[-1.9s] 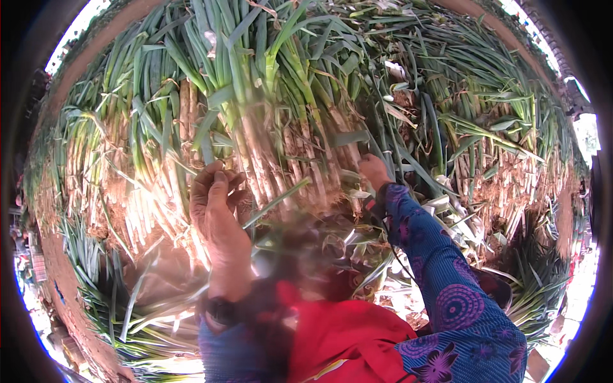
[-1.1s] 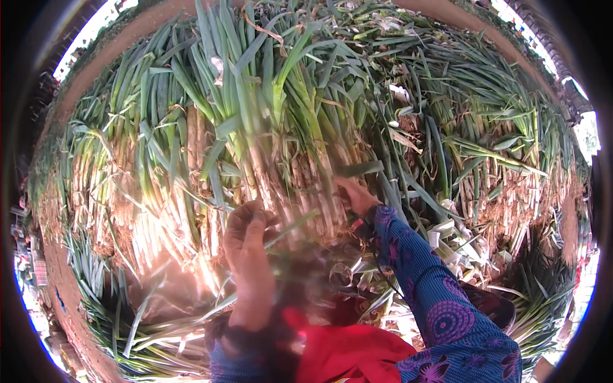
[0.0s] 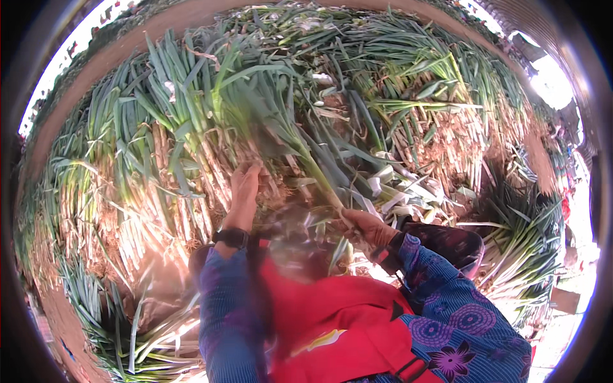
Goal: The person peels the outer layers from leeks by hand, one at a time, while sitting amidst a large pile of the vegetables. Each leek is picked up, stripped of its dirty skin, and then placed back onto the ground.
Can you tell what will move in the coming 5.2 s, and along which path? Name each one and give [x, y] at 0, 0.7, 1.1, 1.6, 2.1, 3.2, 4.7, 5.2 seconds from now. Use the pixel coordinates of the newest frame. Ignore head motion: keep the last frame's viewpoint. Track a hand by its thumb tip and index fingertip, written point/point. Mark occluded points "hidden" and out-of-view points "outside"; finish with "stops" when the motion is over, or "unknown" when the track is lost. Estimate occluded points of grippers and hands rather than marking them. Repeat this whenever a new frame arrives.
leek with green leaves and white stalk: [306, 161] [334, 164] [331, 161] [343, 165] [350, 161] [349, 146] [338, 166] [332, 174]
left hand: [258, 161]/[260, 163] [330, 158]/[326, 151] [327, 152]/[318, 141] [257, 139]/[254, 131] [328, 147]/[338, 160] [337, 131]/[342, 122] [342, 168]/[320, 146] [318, 164]/[317, 160]
right hand: [342, 211]/[335, 217] [383, 242]/[370, 243] [374, 240]/[364, 239] [372, 215]/[364, 218] [397, 236]/[370, 240] [398, 248]/[379, 262] [374, 233]/[372, 234] [381, 246]/[380, 241]

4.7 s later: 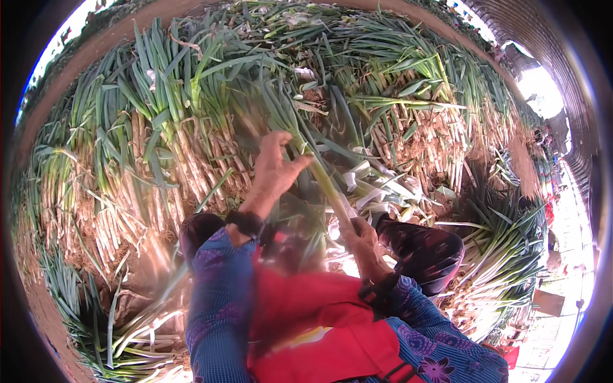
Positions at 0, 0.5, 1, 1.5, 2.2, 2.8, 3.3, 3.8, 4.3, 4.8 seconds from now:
leek with green leaves and white stalk: [308, 158] [303, 167] [305, 181] [313, 183] [311, 187] [309, 191] [321, 181] [325, 183] [285, 143] [271, 162]
left hand: [310, 159]/[289, 136] [289, 156]/[287, 152] [304, 167]/[294, 174] [304, 176]/[297, 180] [306, 178]/[295, 166] [298, 181]/[297, 179] [312, 218]/[315, 213] [304, 144]/[313, 152] [281, 116]/[271, 105] [278, 138]/[263, 125]
right hand: [344, 227]/[343, 228] [351, 241]/[351, 236] [353, 242]/[352, 241] [363, 247]/[359, 245] [355, 247]/[354, 244] [358, 252]/[356, 250] [356, 241]/[350, 243] [384, 268]/[374, 269] [317, 191]/[310, 182] [282, 171]/[286, 176]

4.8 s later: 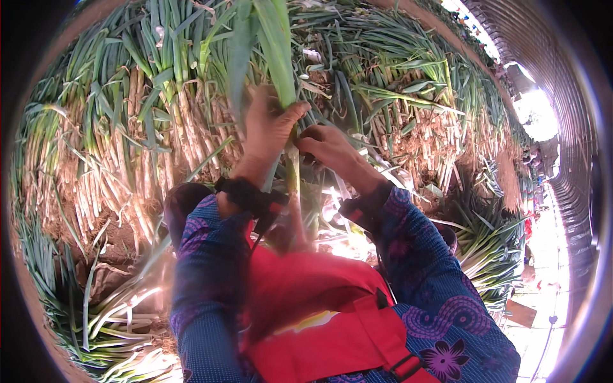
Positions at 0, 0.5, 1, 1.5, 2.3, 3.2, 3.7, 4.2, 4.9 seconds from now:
leek with green leaves and white stalk: [289, 129] [295, 133] [290, 127] [232, 121] [258, 131] [270, 134] [274, 141] [229, 137] [190, 132]
left hand: [303, 105]/[288, 91] [311, 118]/[296, 104] [286, 96]/[300, 98] [188, 85]/[223, 88] [226, 87]/[258, 97] [242, 81]/[275, 101] [249, 65]/[283, 96] [161, 66]/[189, 79] [117, 110]/[137, 103]
right hand: [300, 140]/[300, 147] [294, 148]/[296, 153] [306, 147]/[306, 152] [332, 163]/[334, 167] [288, 177]/[285, 164] [294, 181]/[287, 184] [291, 197]/[285, 189] [336, 194]/[334, 190] [377, 176]/[371, 171]

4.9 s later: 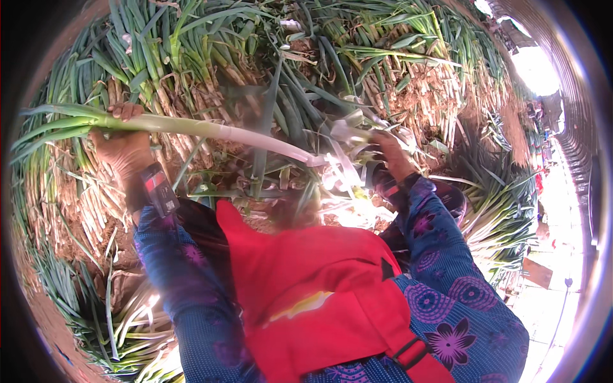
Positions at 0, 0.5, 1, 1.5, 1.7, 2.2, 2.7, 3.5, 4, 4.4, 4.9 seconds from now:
leek with green leaves and white stalk: [168, 124] [165, 132] [192, 105] [201, 108] [206, 104] [205, 107] [209, 111] [205, 114] [207, 116] [204, 118] [190, 118]
left hand: [94, 123]/[111, 110] [97, 124]/[115, 115] [143, 91]/[165, 80] [151, 85]/[176, 77] [157, 85]/[181, 78] [160, 83]/[184, 77] [157, 82]/[182, 76] [151, 85]/[170, 83] [160, 85]/[175, 86] [147, 90]/[164, 91] [123, 112]/[139, 108]
right hand: [375, 136]/[369, 131] [328, 175]/[315, 169] [281, 146]/[276, 131] [275, 145]/[281, 140] [279, 125]/[281, 117] [272, 115]/[273, 115] [289, 140]/[290, 140] [304, 143]/[302, 138] [277, 163]/[282, 161] [302, 143]/[299, 148] [364, 137]/[360, 135]

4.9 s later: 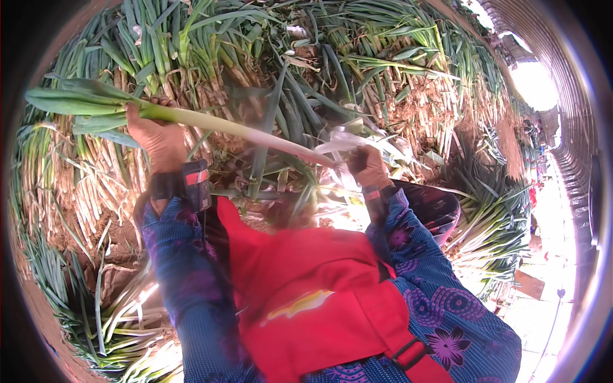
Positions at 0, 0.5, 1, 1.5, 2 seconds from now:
left hand: [126, 106]/[143, 103] [135, 101]/[150, 99] [144, 84]/[160, 82] [147, 85]/[161, 85] [148, 86]/[161, 89]
right hand: [358, 145]/[353, 142] [317, 163]/[316, 149] [302, 179]/[297, 169] [297, 186]/[304, 176] [295, 193]/[298, 184]

